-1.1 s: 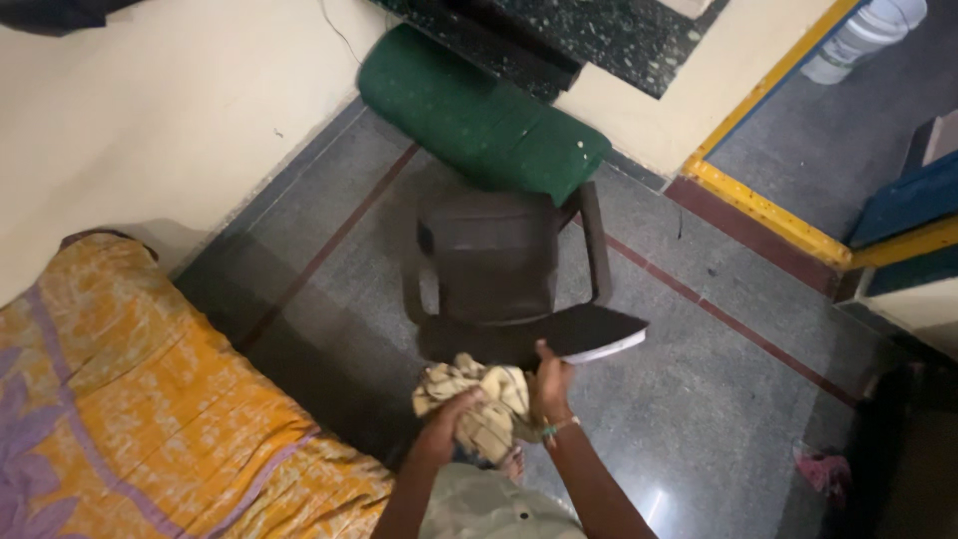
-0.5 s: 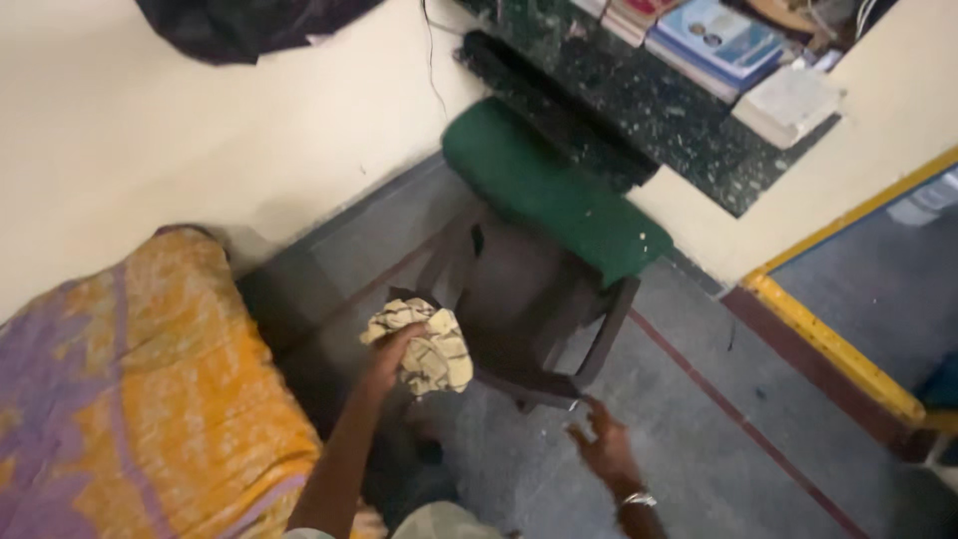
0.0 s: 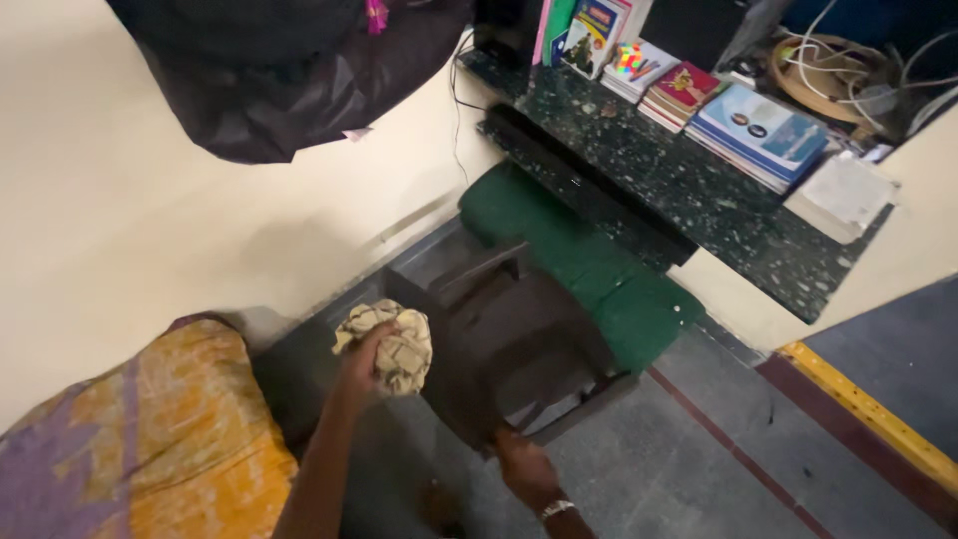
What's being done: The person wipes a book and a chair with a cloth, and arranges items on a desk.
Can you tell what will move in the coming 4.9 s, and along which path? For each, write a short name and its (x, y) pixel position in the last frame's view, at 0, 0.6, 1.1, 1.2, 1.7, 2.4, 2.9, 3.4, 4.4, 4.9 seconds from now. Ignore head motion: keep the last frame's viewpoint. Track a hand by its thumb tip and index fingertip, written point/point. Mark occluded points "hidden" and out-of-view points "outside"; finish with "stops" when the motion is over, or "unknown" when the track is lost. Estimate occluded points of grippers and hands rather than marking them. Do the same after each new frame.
dark brown plastic chair: (501, 352) (463, 287) (446, 255) (445, 251) (441, 244) (456, 262) stops
cream checked cloth: (386, 347) (374, 316) (326, 264) (325, 261) (331, 253) (309, 381) (356, 475) outside outside outside
left hand: (392, 344)/(390, 324) (380, 285)/(380, 287) (342, 228)/(337, 225) (341, 226)/(335, 222) (342, 217)/(334, 214) (297, 363)/(297, 353) (329, 475)/(331, 458) outside outside (574, 527)/(572, 523)
right hand: (499, 450)/(499, 437) (450, 356)/(462, 344) (477, 301)/(498, 300) (470, 293)/(485, 293) (460, 281)/(467, 281) (416, 343)/(415, 335) (345, 489)/(334, 479) outside outside (664, 518)/(638, 501)

